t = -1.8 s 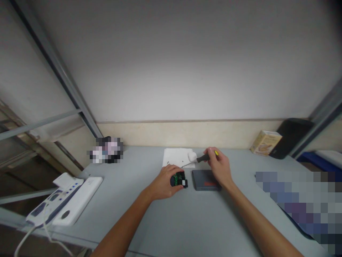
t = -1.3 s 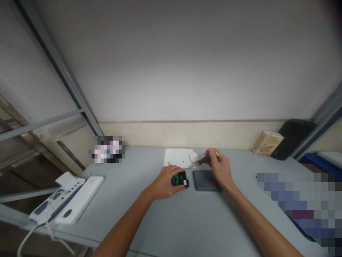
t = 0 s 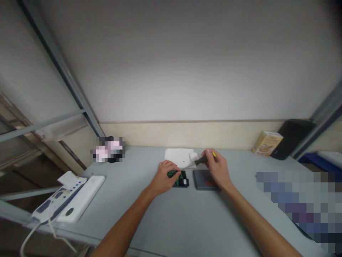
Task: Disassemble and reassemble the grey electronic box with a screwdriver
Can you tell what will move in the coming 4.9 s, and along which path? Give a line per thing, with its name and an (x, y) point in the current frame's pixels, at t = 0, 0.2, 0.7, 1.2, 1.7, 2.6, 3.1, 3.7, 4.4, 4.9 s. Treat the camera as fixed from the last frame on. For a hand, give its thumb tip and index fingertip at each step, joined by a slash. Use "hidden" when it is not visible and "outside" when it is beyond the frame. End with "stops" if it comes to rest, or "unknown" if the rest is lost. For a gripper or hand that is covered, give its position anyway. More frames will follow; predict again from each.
black and yellow screwdriver: (200, 161) (200, 161) (199, 161) (198, 162) (194, 159) (191, 163) (189, 163) (186, 162) (188, 163) (190, 162)
left hand: (180, 172)/(180, 173) (180, 172)/(180, 172) (180, 170)/(179, 172) (179, 173)/(180, 174) (182, 176)/(183, 176) (187, 190)/(186, 172) stops
right hand: (205, 150)/(201, 154) (205, 150)/(201, 155) (204, 151)/(200, 155) (203, 151)/(200, 155) (198, 153)/(197, 149) (193, 158)/(191, 153) (192, 159)/(190, 154) (182, 153)/(187, 154) (193, 149)/(185, 152) (196, 149)/(188, 151)

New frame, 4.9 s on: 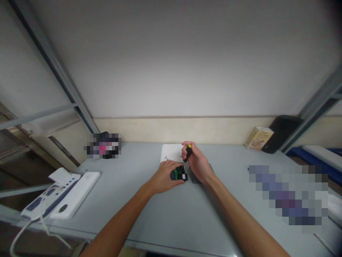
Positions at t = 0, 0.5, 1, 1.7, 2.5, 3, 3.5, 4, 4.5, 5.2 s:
left hand: (184, 183)/(184, 167) (184, 183)/(184, 168) (184, 183)/(182, 169) (184, 183)/(180, 174) stops
right hand: (193, 143)/(184, 145) (195, 142)/(186, 145) (191, 145)/(187, 147) (191, 145)/(188, 148) (186, 149)/(185, 154) (184, 149)/(185, 152) (185, 147)/(183, 150) (187, 146)/(183, 148) (192, 143)/(185, 144) (189, 147)/(191, 151)

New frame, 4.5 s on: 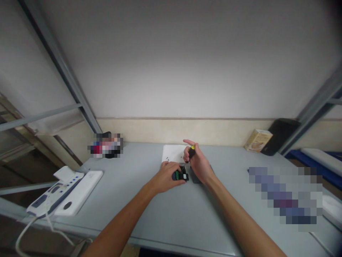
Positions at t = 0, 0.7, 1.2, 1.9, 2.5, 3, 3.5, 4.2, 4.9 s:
black and yellow screwdriver: (190, 156) (191, 159) (190, 158) (189, 159) (188, 162) (189, 162) (190, 162) (190, 160) (189, 160)
right hand: (194, 144)/(186, 145) (191, 147)/(192, 151) (190, 148)/(190, 150) (195, 147)/(188, 146) (188, 152)/(187, 152) (189, 151)/(190, 153) (189, 152)/(190, 155) (195, 148)/(189, 149) (195, 148)/(189, 149)

